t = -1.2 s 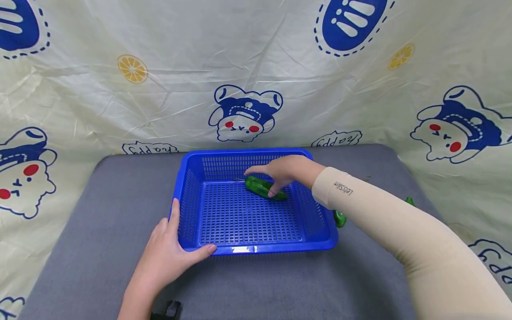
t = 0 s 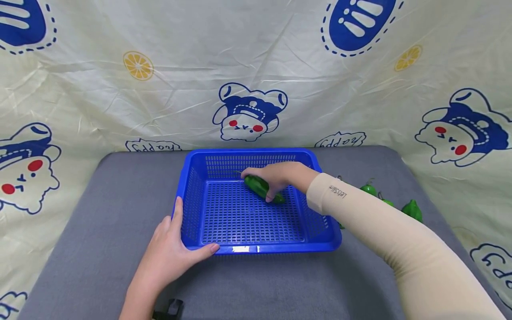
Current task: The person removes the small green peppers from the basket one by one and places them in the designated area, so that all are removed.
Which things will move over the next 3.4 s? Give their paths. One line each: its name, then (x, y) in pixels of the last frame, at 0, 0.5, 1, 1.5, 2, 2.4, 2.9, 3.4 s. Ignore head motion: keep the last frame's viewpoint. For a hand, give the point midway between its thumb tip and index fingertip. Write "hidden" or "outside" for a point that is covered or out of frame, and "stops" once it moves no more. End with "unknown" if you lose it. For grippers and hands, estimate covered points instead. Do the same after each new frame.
small green pepper: (264, 189) (258, 177) (265, 172) (302, 169) (344, 174) (361, 180) (356, 187) (355, 191)
right hand: (262, 188) (258, 174) (266, 167) (303, 162) (345, 165) (362, 170) (359, 177) (354, 183)

